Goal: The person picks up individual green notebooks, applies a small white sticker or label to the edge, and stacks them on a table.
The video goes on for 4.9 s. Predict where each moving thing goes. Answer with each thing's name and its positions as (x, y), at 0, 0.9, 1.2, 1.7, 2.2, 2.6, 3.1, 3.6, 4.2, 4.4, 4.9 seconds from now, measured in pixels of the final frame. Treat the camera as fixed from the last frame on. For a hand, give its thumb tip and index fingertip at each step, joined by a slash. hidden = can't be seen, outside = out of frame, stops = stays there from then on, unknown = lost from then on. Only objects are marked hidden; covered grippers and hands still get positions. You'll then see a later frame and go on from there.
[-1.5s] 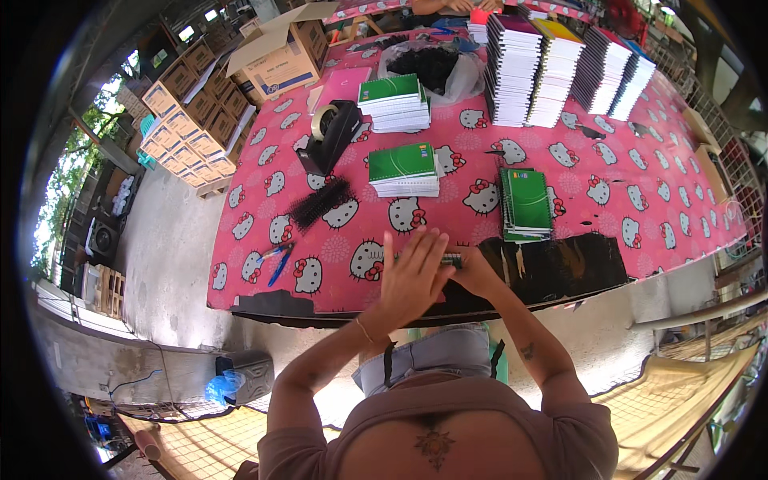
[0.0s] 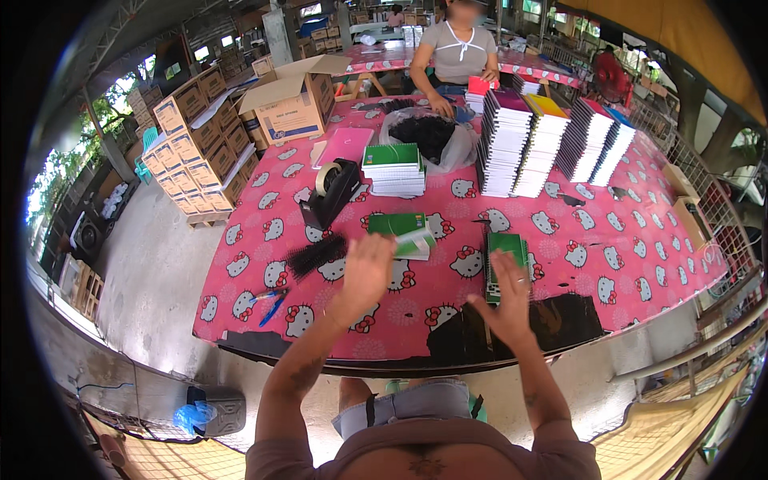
green notebook: (402, 238) (421, 316) (421, 313) (418, 315) (410, 318) (412, 318) (412, 319) (414, 319) (421, 316) (416, 324) (409, 325)
black spiral binding coil: hidden hidden hidden hidden (350, 320) (358, 312) (360, 308) (347, 302) (363, 300) (369, 302) (382, 309)
left hand: (387, 255)/(392, 243) (327, 260)/(325, 254) (329, 255)/(323, 250) (336, 256)/(332, 246) (362, 321)/(359, 312) (371, 315)/(370, 307) (371, 303)/(373, 304) (392, 319)/(384, 283) (407, 321)/(384, 279) (410, 309)/(382, 265) (413, 329)/(392, 282)
right hand: (471, 295)/(490, 257) (431, 321)/(428, 307) (430, 318)/(426, 306) (430, 321)/(424, 309) (422, 326)/(418, 314) (424, 324)/(419, 313) (424, 325)/(418, 314) (426, 323)/(421, 312) (429, 319)/(425, 308) (423, 324)/(418, 310) (409, 333)/(401, 313)

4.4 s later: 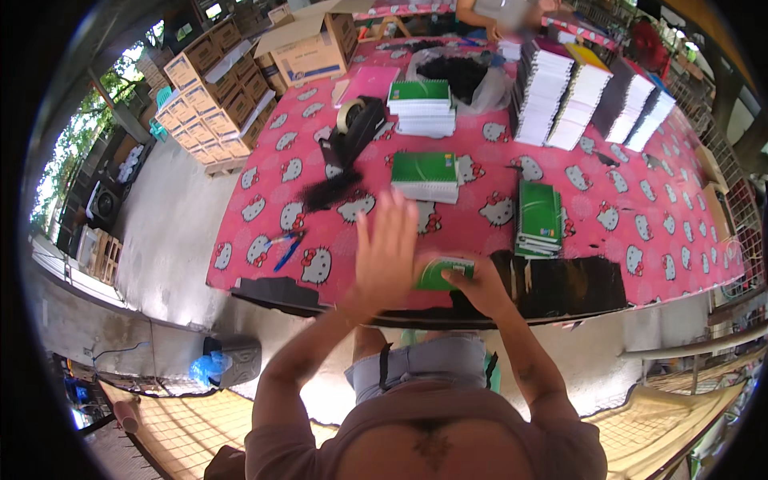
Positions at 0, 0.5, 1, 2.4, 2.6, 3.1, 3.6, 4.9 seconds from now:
green notebook: (440, 272) (434, 272) (445, 268) (442, 270) (444, 253) (540, 212) stops
green notebook: (424, 167) (424, 167) (424, 167) (424, 167) (424, 167) (427, 166) (451, 255) (449, 254)
black spiral binding coil: (392, 246) (406, 253) (419, 260) (440, 265) hidden hidden hidden hidden
left hand: (435, 255)/(408, 205) (437, 277)/(418, 225) (452, 300)/(445, 253) (453, 276)/(451, 263) (444, 262)/(442, 248) (416, 192)/(423, 176) (341, 202)/(345, 193) (404, 246)/(404, 231)
right hand: (448, 273)/(444, 256) (433, 281)/(426, 258) (442, 272)/(440, 237) (469, 272)/(471, 264) (471, 262)/(480, 242) (551, 216)/(574, 191) (464, 261)/(470, 241) (458, 262)/(452, 249)

